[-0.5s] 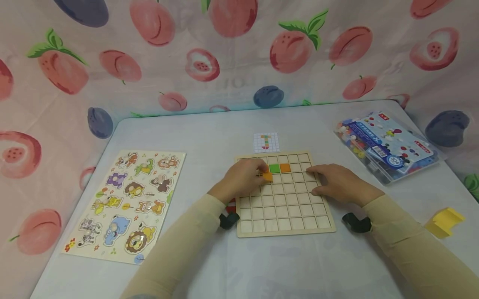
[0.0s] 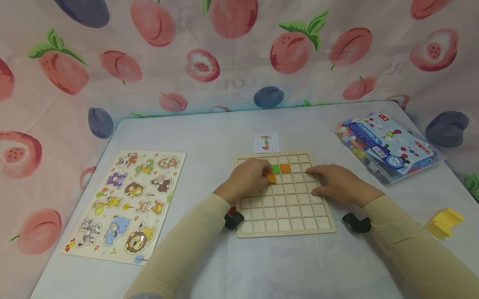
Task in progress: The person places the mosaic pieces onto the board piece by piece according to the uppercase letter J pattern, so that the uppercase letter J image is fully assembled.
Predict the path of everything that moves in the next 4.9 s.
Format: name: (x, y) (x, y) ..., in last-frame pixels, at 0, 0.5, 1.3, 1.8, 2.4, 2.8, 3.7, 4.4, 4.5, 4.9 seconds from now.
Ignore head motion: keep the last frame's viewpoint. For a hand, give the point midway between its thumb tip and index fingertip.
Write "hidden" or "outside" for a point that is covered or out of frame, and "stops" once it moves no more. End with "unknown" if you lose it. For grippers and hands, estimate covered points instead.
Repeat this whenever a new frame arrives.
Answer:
left hand: (271, 176) (273, 176) (275, 176) (276, 176) (276, 177) (276, 177) (265, 174) (251, 175) (249, 175) (240, 175)

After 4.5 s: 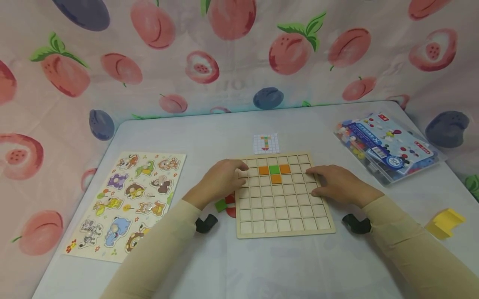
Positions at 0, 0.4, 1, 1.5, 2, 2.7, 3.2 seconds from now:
green square tile: (221, 205) (221, 205) (221, 205) (221, 205) (222, 205) (220, 202) (218, 195)
left hand: (248, 176) (239, 176) (226, 182) (220, 191) stops

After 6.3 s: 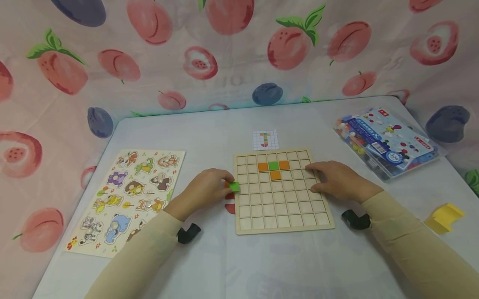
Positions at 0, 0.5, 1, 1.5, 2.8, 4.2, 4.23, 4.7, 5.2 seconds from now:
green square tile: (234, 187) (245, 189) (254, 188) (265, 187) (275, 185) stops
left hand: (234, 187) (244, 187) (254, 187) (264, 186) (276, 183) (275, 181) (274, 181) (259, 177) (244, 179)

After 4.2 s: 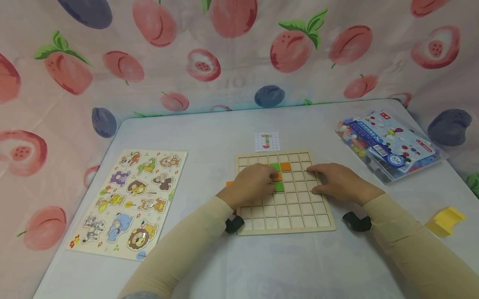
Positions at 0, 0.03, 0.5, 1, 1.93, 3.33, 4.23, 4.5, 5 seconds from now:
orange square tile: (229, 184) (229, 184) hidden hidden (231, 185) (231, 185) (233, 181) (238, 185) (245, 188)
left hand: (276, 182) (276, 182) (260, 178) (245, 180) (233, 185) (230, 184) (232, 182) (236, 185) (245, 188)

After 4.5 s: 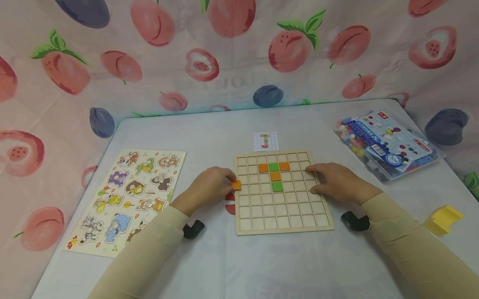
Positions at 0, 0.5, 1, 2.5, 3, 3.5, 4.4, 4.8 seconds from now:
orange square tile: (237, 185) (244, 188) (253, 190) (273, 197) (277, 197) stops
left hand: (235, 185) (243, 188) (252, 189) (273, 195) (275, 195) (276, 196) stops

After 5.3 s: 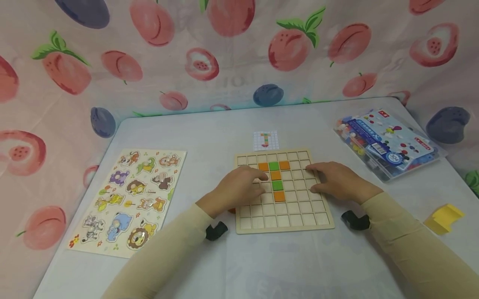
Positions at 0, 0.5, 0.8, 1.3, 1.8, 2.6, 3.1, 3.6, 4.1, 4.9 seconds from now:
red quarter-circle tile: hidden hidden (231, 197) (231, 197) (230, 194) (230, 191) (231, 192) (230, 190) (230, 187) (246, 194)
left hand: (267, 185) (248, 184) (240, 184) (232, 190) (231, 191) (229, 189) (232, 192) (230, 191) (229, 188) (247, 195)

